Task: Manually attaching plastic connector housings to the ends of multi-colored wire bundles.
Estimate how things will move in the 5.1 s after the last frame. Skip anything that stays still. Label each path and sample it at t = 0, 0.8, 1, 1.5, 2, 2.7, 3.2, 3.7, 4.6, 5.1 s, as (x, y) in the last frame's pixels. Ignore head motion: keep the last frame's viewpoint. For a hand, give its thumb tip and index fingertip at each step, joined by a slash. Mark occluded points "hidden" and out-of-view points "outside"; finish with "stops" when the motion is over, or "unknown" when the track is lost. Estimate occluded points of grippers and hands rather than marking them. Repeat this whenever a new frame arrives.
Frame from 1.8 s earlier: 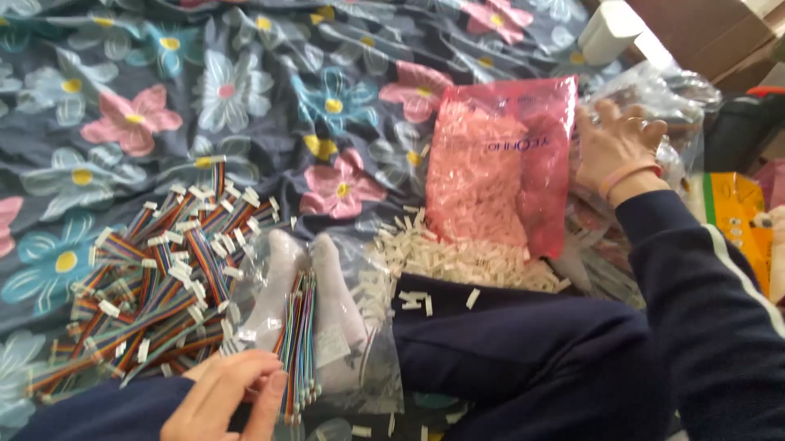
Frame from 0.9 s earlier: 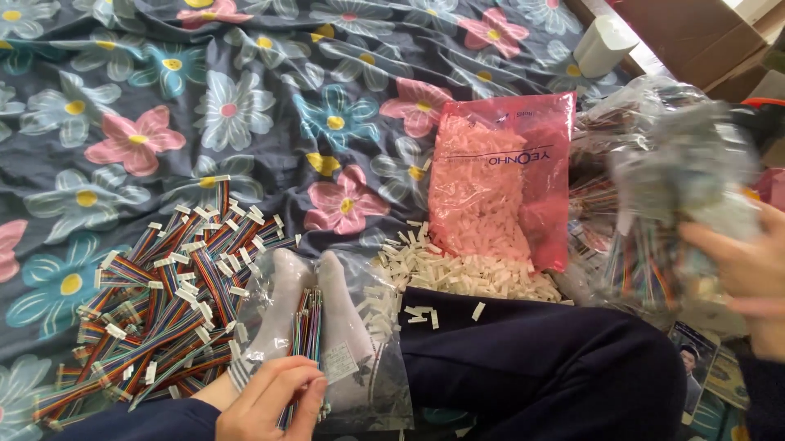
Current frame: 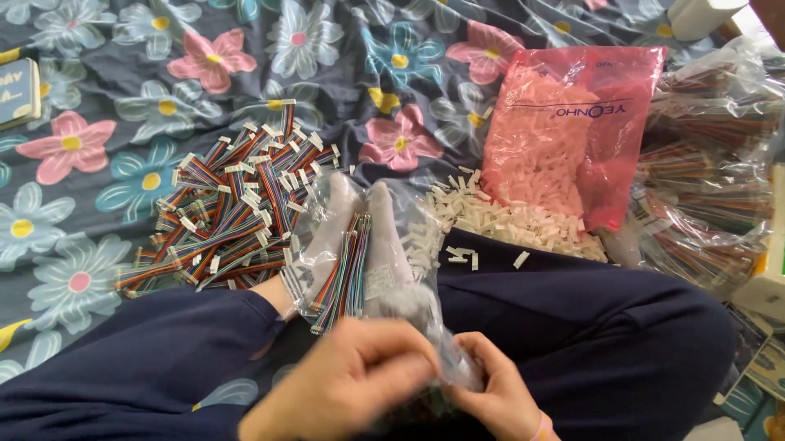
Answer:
clear plastic packaging bag: (417, 337) (403, 386) (406, 389) (401, 370) (387, 380) (368, 379) (640, 434) hidden hidden outside
multicolored wire bundle: (435, 374) (436, 396) (439, 400) (431, 388) (414, 390) (371, 373) (235, 292) (386, 388) (454, 379) (448, 402)
multicolored wire bundle: (405, 361) (375, 392) (377, 397) (386, 391) (395, 385) (363, 394) (253, 332) (345, 420) (386, 370) (304, 408)
printed paper wrapper with blue inside: (411, 306) (442, 385) (444, 388) (440, 375) (419, 370) (311, 368) (329, 359) (355, 346) (480, 316) (449, 328)
printed paper wrapper: (445, 328) (385, 392) (388, 393) hidden hidden hidden hidden hidden (359, 376) (381, 406)
white paper label: hidden hidden hidden hidden hidden (413, 407) (198, 301) (412, 425) (452, 426) outside
left hand: (420, 373)/(428, 382) (274, 406)/(269, 405) (267, 409)/(259, 401) (436, 416)/(436, 366) (421, 428)/(412, 344) (312, 389)/(297, 344) (167, 333)/(169, 295) (354, 401)/(364, 313) (390, 374)/(386, 345) (426, 332)/(430, 324)
right hand: (447, 389)/(446, 341) (422, 440)/(396, 361) (423, 440)/(394, 364) (407, 431)/(387, 359) (414, 429)/(414, 348) (444, 409)/(416, 336) outside unknown

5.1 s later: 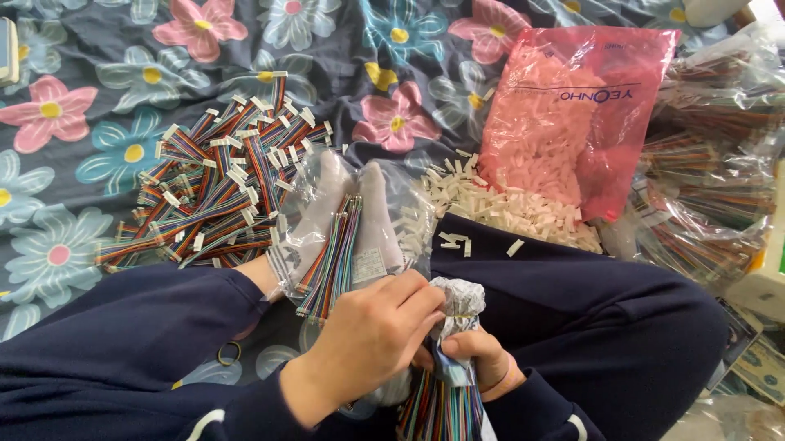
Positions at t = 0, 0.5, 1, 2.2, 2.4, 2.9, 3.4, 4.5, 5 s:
multicolored wire bundle: (451, 386) (448, 390) (430, 382) (433, 392) (423, 385) (424, 387) (410, 383) (370, 260) (362, 263)
multicolored wire bundle: (390, 386) (390, 386) (390, 386) (390, 386) (390, 386) (390, 386) (390, 386) (345, 340) (365, 402)
printed paper wrapper with blue inside: (456, 312) (439, 317) (397, 329) (426, 310) (419, 306) (412, 306) (379, 281) (232, 345) (232, 345)
printed paper wrapper: (390, 390) (390, 390) (390, 390) (390, 390) (390, 390) (390, 390) (390, 390) (322, 290) (331, 401)
white paper label: (486, 426) hidden hidden (477, 424) (469, 424) (471, 424) (469, 428) (405, 330) (385, 338)
yellow rubber band: (459, 316) (446, 322) (397, 345) hidden hidden hidden hidden hidden hidden
left hand: (434, 316)/(439, 308) (424, 332)/(428, 318) (376, 361)/(380, 345) (287, 344)/(284, 343) (296, 378)/(296, 340) (399, 396)/(390, 324) (325, 252)/(330, 231) (360, 317)/(323, 257) (334, 420)/(325, 377)
right hand: (452, 344)/(425, 334) (441, 358)/(410, 322) (412, 379)/(398, 358) (421, 343)/(378, 305) (410, 337)/(376, 310) (425, 310)/(392, 318) (443, 368)/(388, 341) (341, 259)/(365, 249) (343, 253)/(368, 238)

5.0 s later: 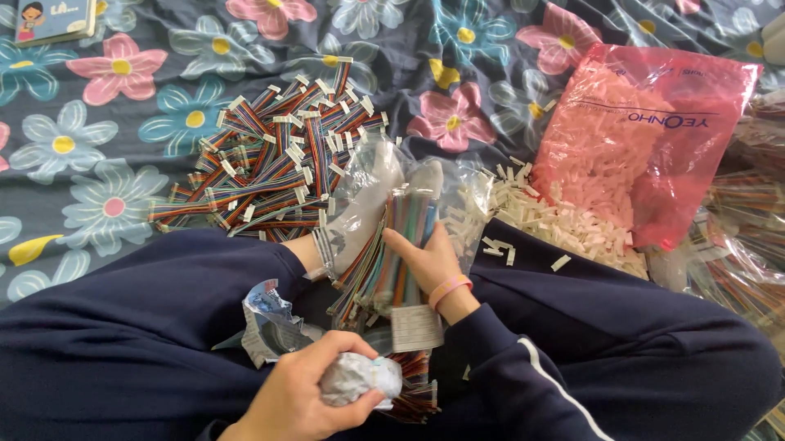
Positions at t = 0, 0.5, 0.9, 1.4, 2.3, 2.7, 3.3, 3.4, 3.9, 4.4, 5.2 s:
multicolored wire bundle: (395, 386) (378, 405) (472, 396) (448, 392) (449, 399) (454, 403) (470, 415) (476, 411) (457, 390) (370, 369) (423, 343)
printed paper wrapper: (359, 380) (374, 343) (479, 316) (438, 315) (437, 319) (438, 324) (460, 347) (474, 343) (478, 312) (440, 338) hidden
white paper label: (416, 328) (403, 316) (392, 305) hidden hidden (372, 362) stops
yellow rubber band: hidden (378, 342) (485, 309) (442, 312) (445, 324) (440, 326) hidden hidden hidden hidden hidden
left hand: (370, 398)/(366, 354) (391, 309)/(395, 311) (382, 325)/(402, 277) (397, 348)/(401, 333) (420, 345)/(426, 334) (418, 353)/(424, 332) (381, 357)/(388, 359) (362, 400)/(384, 398) (439, 334)/(457, 295) (448, 239)/(436, 239) (407, 398)/(411, 311)
right hand: (388, 239)/(412, 228) (404, 314)/(395, 265) (477, 366)/(419, 324) (451, 334)/(405, 325) (432, 347)/(420, 330) (434, 361)/(433, 333) (482, 388)/(434, 339) (504, 371)/(437, 322) (500, 336)/(430, 317) outside/(381, 382) (443, 331)/(429, 328)

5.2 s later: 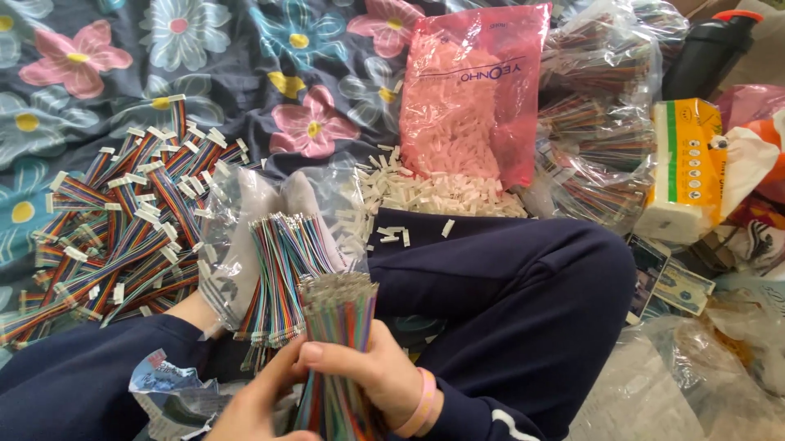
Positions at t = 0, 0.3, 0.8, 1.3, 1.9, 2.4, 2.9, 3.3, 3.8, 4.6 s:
multicolored wire bundle: (337, 361) (327, 372) (224, 365) (275, 296) (285, 299) stops
printed paper wrapper with blue inside: (174, 392) (174, 392) (174, 392) (174, 392) (174, 392) outside outside outside (274, 391) (380, 303)
printed paper wrapper: hidden hidden hidden (192, 399) (192, 399) outside outside outside (267, 388) (382, 343)
flat clear plastic sheet: (285, 245) (285, 245) (285, 245) (275, 268) (286, 261) (293, 243) stops
left hand: (317, 431)/(311, 337) (354, 389)/(338, 340) (243, 332)/(242, 311) (213, 268)/(176, 256) (208, 313)/(216, 307) (206, 436)/(174, 397) outside/(127, 431) (65, 405)/(80, 417) (304, 370)/(299, 362) (362, 318)/(358, 293)
right hand: (314, 356)/(305, 357) (351, 326)/(322, 290) (372, 252)/(386, 225) (283, 313)/(323, 264) (282, 290)/(322, 253) (324, 293)/(332, 270) (313, 402)/(303, 389) (314, 403)/(311, 394) (304, 390)/(303, 401) (370, 324)/(358, 306)

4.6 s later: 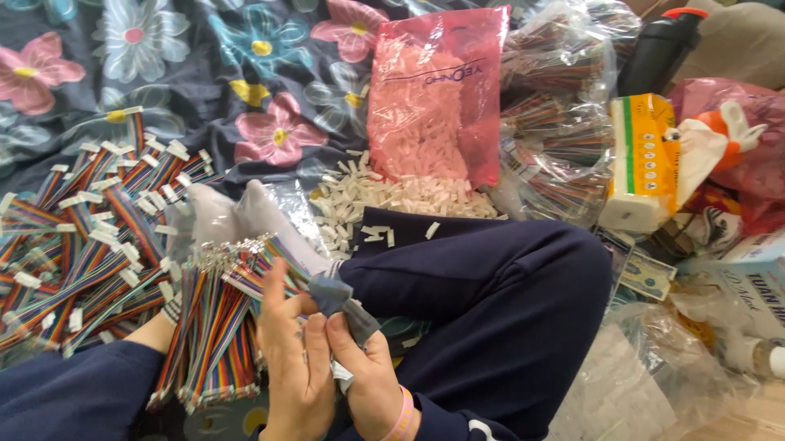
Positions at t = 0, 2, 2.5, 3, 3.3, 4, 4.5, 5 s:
dark pink plastic bag: (736, 135) (701, 298) (587, 318) hidden hidden hidden hidden hidden
handful of white connector housings: hidden hidden hidden hidden hidden (386, 192) (406, 181) (405, 230)
single rainbow ribbon cable: hidden hidden hidden hidden hidden hidden (270, 307) (253, 339)
left hand: (323, 325)/(320, 300) (404, 318)/(355, 252) (385, 339)/(372, 293) (294, 343)/(292, 315) (297, 343)/(293, 318) (283, 314)/(281, 295) (281, 327)/(292, 307) (236, 345)/(253, 323)
right hand: (336, 331)/(323, 313) (755, 357)/(750, 355) unknown

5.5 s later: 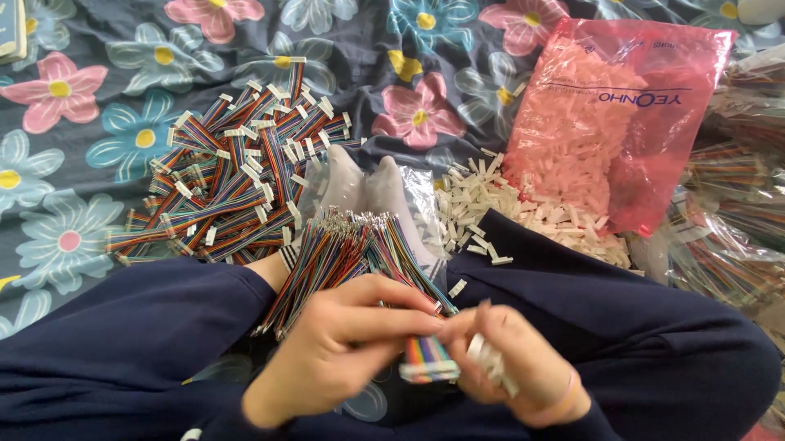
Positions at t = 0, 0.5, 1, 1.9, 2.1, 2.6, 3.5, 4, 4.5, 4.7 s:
handful of white connector housings: (488, 361) (452, 369) (440, 370) (443, 376) (459, 383) (452, 381) (447, 383) (454, 364) (467, 390) (468, 384)
single rainbow ribbon cable: (427, 353) (406, 328) (397, 326) (369, 396) (367, 404) (361, 409) (404, 342) (398, 340) (405, 330) (407, 329)
left hand: (402, 343)/(433, 328) (406, 354)/(432, 342) (401, 345)/(422, 342) (407, 360)/(420, 371) (407, 368)/(422, 369) (408, 363)/(425, 365) (399, 357)/(409, 367) (391, 353)/(398, 370) (395, 348)/(406, 356) (397, 350)/(407, 356)
right hand: (483, 301)/(452, 341) (416, 367)/(405, 364) (406, 371)/(407, 385) (418, 334)/(398, 335) (422, 330)/(399, 340) (417, 326)/(403, 341) (435, 316)/(407, 326) (451, 320)/(408, 301) (440, 340)/(423, 340) (438, 339)/(424, 343)

